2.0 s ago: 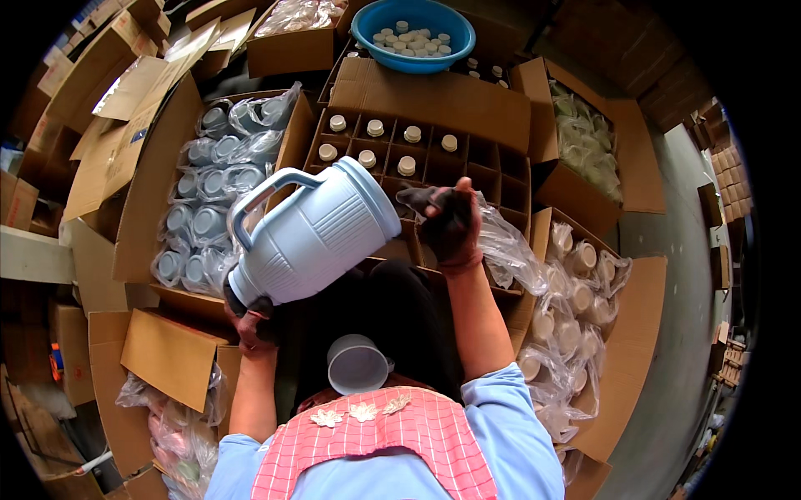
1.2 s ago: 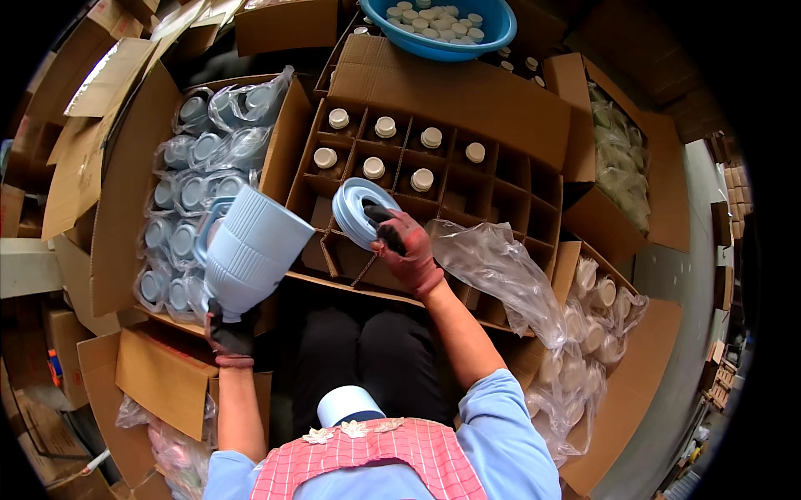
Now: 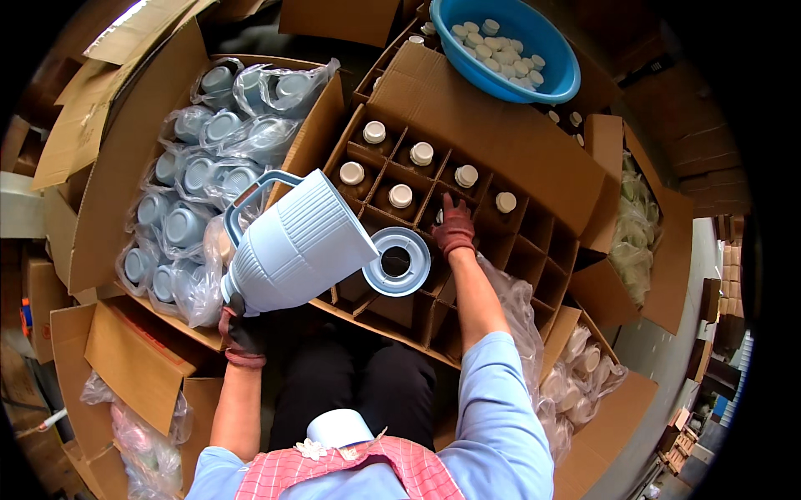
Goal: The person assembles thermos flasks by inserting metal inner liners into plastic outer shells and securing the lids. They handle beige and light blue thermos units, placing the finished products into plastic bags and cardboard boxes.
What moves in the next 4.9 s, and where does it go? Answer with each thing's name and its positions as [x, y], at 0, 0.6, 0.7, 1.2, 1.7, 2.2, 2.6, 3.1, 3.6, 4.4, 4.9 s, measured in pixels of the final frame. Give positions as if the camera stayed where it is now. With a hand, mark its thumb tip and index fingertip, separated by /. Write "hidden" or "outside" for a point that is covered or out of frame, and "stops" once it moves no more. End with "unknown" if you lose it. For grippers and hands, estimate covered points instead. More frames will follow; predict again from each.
light blue thermos shell: [298, 247] [292, 283] [295, 323] [295, 385] [307, 430] [409, 495] [437, 486] [432, 479] [415, 491] [336, 456] [283, 349]
shiny inner liner with white stopper: [443, 220] [506, 433] outside outside outside outside outside [406, 492] [387, 495] [329, 400] [303, 348]
left hand: [242, 307]/[244, 282] [240, 345]/[211, 292] [221, 361]/[209, 300] [180, 352]/[216, 323] [204, 396]/[245, 370] outside outside outside outside [243, 445]/[255, 411] [248, 397]/[244, 364]
right hand: [432, 230]/[445, 193] [588, 450]/[637, 286] outside/[593, 349] [377, 492]/[388, 478] outside/[409, 494] [482, 480]/[469, 444] [468, 442]/[443, 415] [465, 440]/[440, 414] [474, 442]/[451, 415] [451, 477]/[431, 446] [408, 291]/[418, 275]

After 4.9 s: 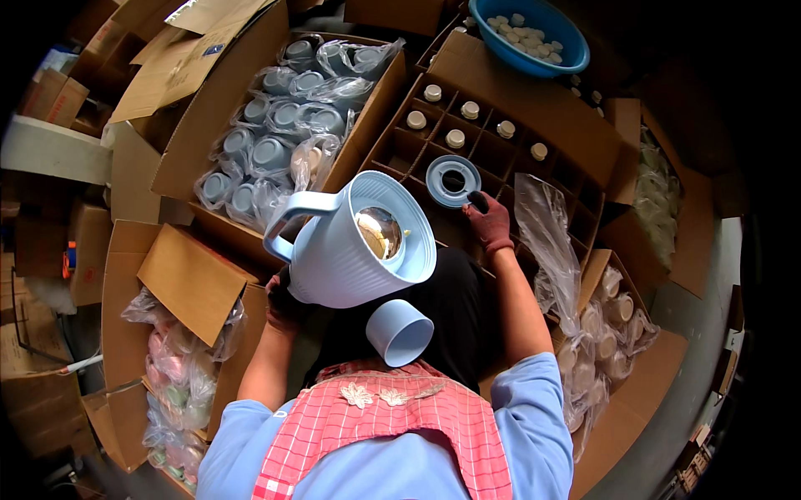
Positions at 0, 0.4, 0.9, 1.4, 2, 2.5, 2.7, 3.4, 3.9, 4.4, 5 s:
light blue thermos shell: [354, 246] [350, 262] [360, 254] [394, 279] [405, 289] [411, 293] [412, 296] [434, 280] [448, 272] [450, 276] [446, 267]
light blue thermos base ring: [453, 181] [449, 179] [470, 191] [471, 292] [485, 316] [498, 328] [497, 330] [515, 299] [554, 293] [548, 296] [545, 291]
shiny inner liner with white stopper: [377, 234] [377, 255] [397, 248] hidden hidden hidden hidden [341, 307] [327, 293] hidden hidden
left hand: [313, 289]/[313, 263] [261, 288]/[279, 265] [281, 281]/[298, 249] [301, 279]/[337, 252] [310, 275]/[346, 267] [318, 264]/[336, 272] [320, 277]/[341, 275] [330, 261]/[351, 257] [310, 297]/[334, 235] [337, 300]/[342, 241] [327, 278]/[342, 248]
right hand: [463, 206]/[471, 195] [441, 215]/[446, 184] [478, 218]/[473, 194] [464, 338]/[484, 276] [468, 358]/[492, 299] [474, 371]/[502, 306] [479, 369]/[503, 306] [518, 306]/[513, 276] [549, 327]/[546, 276] [538, 327]/[542, 273] [526, 335]/[535, 270]

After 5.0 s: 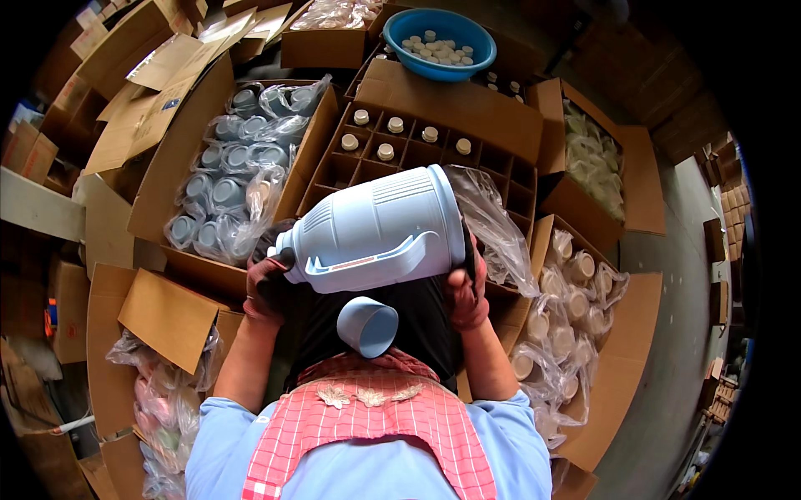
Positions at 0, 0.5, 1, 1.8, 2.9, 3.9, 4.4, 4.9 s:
light blue thermos shell: [372, 232] [365, 243] [393, 261] [378, 254] [418, 281] [383, 349] [424, 351] [412, 361]
light blue thermos base ring: [448, 216] [438, 236] [479, 261] [452, 251] [510, 290] hidden hidden hidden
shiny inner liner with white stopper: hidden hidden [284, 261] hidden hidden [360, 255] [396, 265] [430, 275]
left hand: [279, 263]/[290, 241] [264, 263]/[285, 237] [297, 279]/[296, 228] [299, 263]/[301, 241] [324, 269]/[324, 249] [340, 338]/[373, 233] [396, 266]/[384, 208] [443, 300]/[443, 236]
right hand: [456, 270]/[451, 219] [458, 261]/[446, 231] [453, 254]/[453, 243] [462, 269]/[458, 242] [493, 300]/[503, 271] [473, 360]/[470, 343] [416, 266]/[416, 241] [406, 306]/[409, 279]

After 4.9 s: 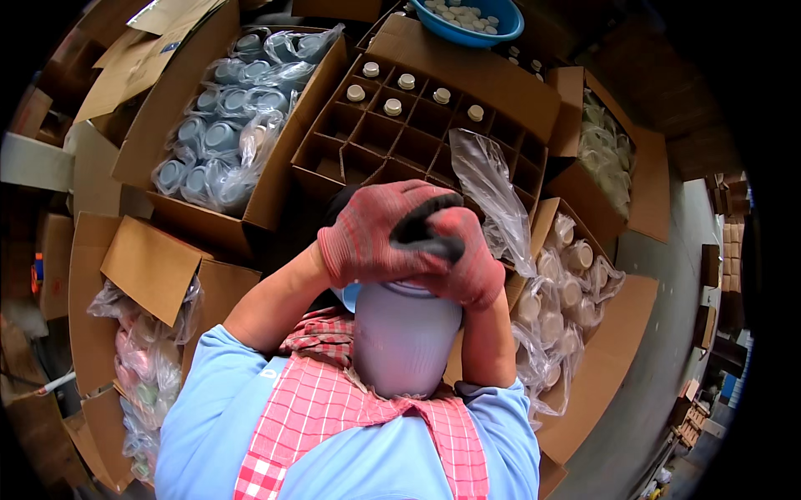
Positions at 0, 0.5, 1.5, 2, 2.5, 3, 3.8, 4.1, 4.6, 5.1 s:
light blue thermos shell: [403, 332] [422, 320] [312, 241] [378, 276] [378, 285] [382, 295] [376, 235] [380, 255] [376, 248] [376, 248]
light blue thermos base ring: hidden hidden hidden hidden hidden hidden [387, 162] [393, 199] stops
light blue cup lid: [348, 296] [348, 296] [380, 295] [382, 197] [380, 270] [434, 263] [366, 356] hidden hidden hidden
shiny inner liner with white stopper: [435, 240] [469, 255] [278, 161] [415, 222] hidden hidden hidden hidden hidden hidden
clear plastic bag: [491, 194] [491, 194] [491, 194] [491, 194] [491, 194] [491, 194] [491, 194] [503, 181] [438, 104] [403, 101]
left hand: [447, 269]/[453, 198] [423, 271]/[456, 249] [267, 154]/[294, 138] [361, 211]/[368, 187] [369, 220]/[374, 196] [376, 197]/[378, 208] [408, 336]/[410, 324] [364, 337]/[364, 326] [305, 105]/[331, 114] [376, 148]/[376, 112]
right hand: [402, 270]/[409, 240] [506, 325]/[500, 222] [379, 259]/[384, 241] [444, 188]/[455, 157] [439, 280]/[423, 206] [469, 250]/[458, 178] [396, 284]/[390, 268] [516, 191]/[529, 184] [425, 168]/[424, 162] [422, 142]/[412, 139]

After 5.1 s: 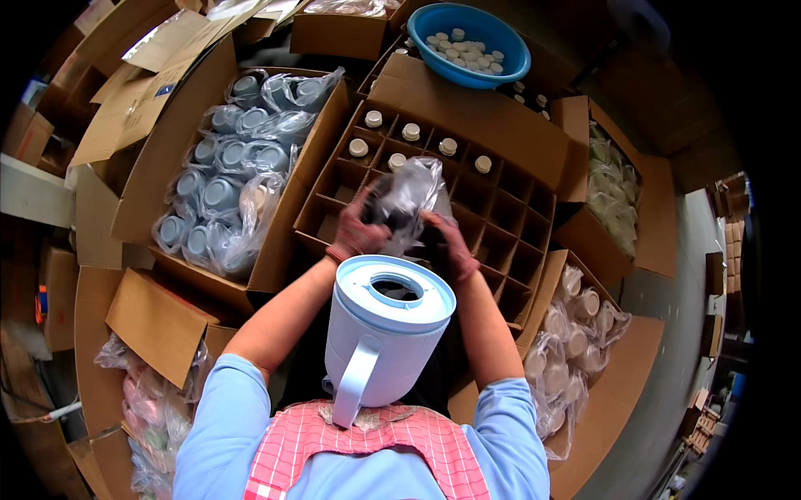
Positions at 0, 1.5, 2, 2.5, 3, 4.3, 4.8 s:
light blue thermos shell: [384, 340] [392, 339] [514, 394] [527, 407] [528, 402] [533, 409] [533, 409]
light blue cup lid: hidden hidden [521, 384] [535, 393] [533, 392] [534, 407] hidden
clear plastic bag: [411, 200] [404, 311] [517, 391] [532, 409] [538, 400] [534, 407] [534, 407]
beige thermos shell: [510, 404] [510, 404] [510, 404] [510, 404] [510, 404] [505, 403] [575, 419]
beige cup lid: [513, 399] [513, 399] [513, 399] [513, 399] [513, 399] [504, 394] [587, 472]
clear plastic bag: [511, 406] [511, 406] [511, 406] [511, 406] [511, 406] [503, 401] [583, 432]
left hand: [381, 225]/[380, 184] [309, 418]/[312, 406] [340, 399]/[359, 365] [350, 386]/[367, 362] [334, 378]/[349, 358] [346, 374]/[359, 357] [425, 383]/[445, 348]
right hand: [428, 216]/[418, 211] [387, 403]/[381, 396] [556, 441]/[553, 414] [534, 435]/[536, 424] [530, 428]/[540, 428] [490, 401]/[504, 394] [576, 481]/[594, 471]

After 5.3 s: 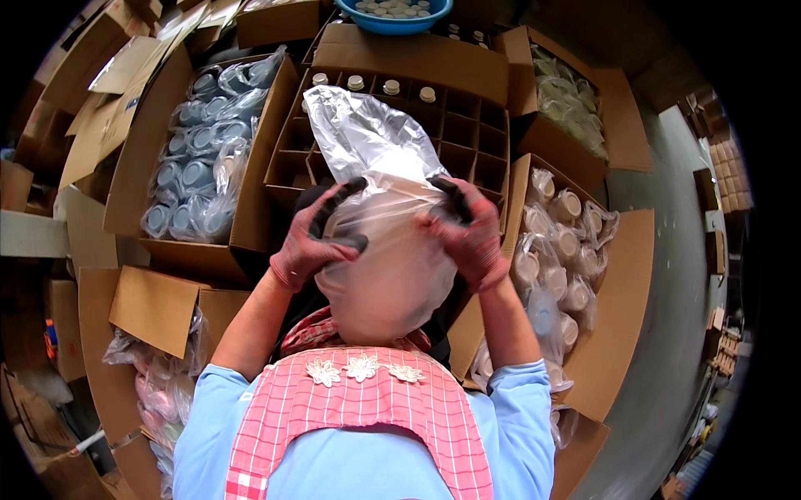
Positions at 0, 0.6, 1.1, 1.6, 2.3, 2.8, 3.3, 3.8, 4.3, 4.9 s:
beige thermos shell: [382, 262] [320, 205] [307, 174] [339, 200] [332, 165] [266, 149] [285, 125] [303, 135] [304, 123] [313, 126]
beige cup lid: [376, 322] [372, 296] [391, 253] [348, 284] stops
beige thermos base ring: [390, 194] [303, 141] [257, 120] [359, 124] [426, 129] [379, 106] [387, 105] [368, 112] [393, 156] [393, 156]
clear plastic bag: [376, 187] [400, 85] [293, 121] stops
left hand: [356, 260]/[350, 185] [276, 220]/[284, 204] [255, 207]/[269, 192] [293, 173]/[301, 168] [326, 225]/[287, 178] [241, 188]/[238, 158] [239, 181]/[233, 155] [244, 157]/[252, 149] [264, 159]/[258, 151] [273, 160]/[270, 156]
right hand: [426, 218]/[443, 177] [493, 193]/[487, 185] [381, 259]/[391, 207] [390, 147]/[402, 99] [439, 125]/[426, 137] [473, 102]/[412, 93] [452, 99]/[400, 100] [384, 139]/[386, 123] [419, 115]/[429, 102] [430, 116]/[438, 94]

